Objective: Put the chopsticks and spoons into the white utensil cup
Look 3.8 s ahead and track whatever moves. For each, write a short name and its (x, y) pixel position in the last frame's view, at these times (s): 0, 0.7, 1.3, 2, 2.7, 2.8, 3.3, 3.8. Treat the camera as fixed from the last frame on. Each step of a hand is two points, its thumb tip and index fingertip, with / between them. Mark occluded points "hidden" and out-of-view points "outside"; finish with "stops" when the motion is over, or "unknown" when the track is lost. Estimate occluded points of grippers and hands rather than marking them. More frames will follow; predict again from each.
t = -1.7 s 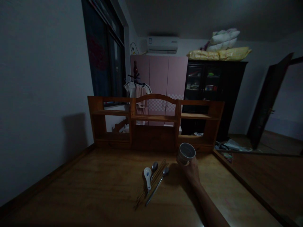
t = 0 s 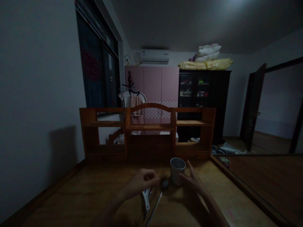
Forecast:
white ceramic soup spoon: (146, 197) (142, 203) (143, 200) (141, 196) (143, 192) (143, 192) (138, 206) (138, 206)
left hand: (155, 179)/(154, 181) (154, 191)/(149, 189) (151, 192)/(147, 188) (148, 185)/(143, 189) (147, 180)/(143, 183) (149, 180)/(146, 183) (154, 195)/(154, 189) (152, 191)/(152, 189)
right hand: (181, 174)/(185, 161) (157, 188)/(158, 193) (153, 190)/(155, 200) (152, 191)/(151, 190) (156, 189)/(154, 188) (156, 187)/(155, 188) (159, 184)/(158, 185) (162, 181)/(159, 183)

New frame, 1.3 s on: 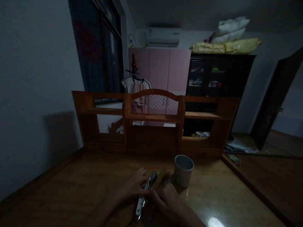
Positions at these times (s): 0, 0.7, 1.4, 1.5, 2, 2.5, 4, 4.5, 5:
pair of wooden chopsticks: (154, 188) (154, 190) (152, 194) (152, 195) (153, 195) (156, 190) (169, 178) (167, 177) (167, 178)
white ceramic soup spoon: (141, 201) (139, 196) (141, 192) (141, 192) (134, 208) (134, 209) (139, 189) stops
left hand: (150, 192)/(146, 187) (148, 184)/(142, 187) (147, 177)/(142, 181) (149, 178)/(145, 181) (154, 197)/(155, 190) (152, 193)/(151, 189) (169, 194)/(169, 190) (167, 196)/(168, 192) (167, 200)/(169, 196)
right hand: (153, 192)/(155, 204) (152, 194)/(151, 191) (157, 190)/(154, 189) (157, 188)/(156, 189) (161, 185)/(159, 186) (164, 181)/(161, 183) (166, 175)/(167, 174) (164, 177)/(164, 178) (164, 178)/(164, 181)

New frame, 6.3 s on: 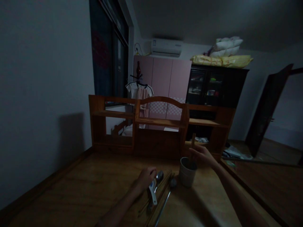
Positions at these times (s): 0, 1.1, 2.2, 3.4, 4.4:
bunch of wooden chopsticks: (159, 197) (159, 197) (163, 190) (159, 189) (157, 190)
white ceramic soup spoon: (152, 190) (152, 190) (156, 197) (154, 198) (151, 198)
long metal spoon: (166, 199) (166, 199) hidden (161, 197) (161, 195)
left hand: (155, 171)/(155, 177) (153, 171)/(155, 176) (164, 181)/(163, 182) (161, 181)/(161, 180) (159, 181)/(158, 179)
right hand: (191, 150)/(193, 153) (187, 154)/(188, 158) (168, 194)/(166, 195) (168, 185)/(164, 182) (167, 184)/(163, 185)

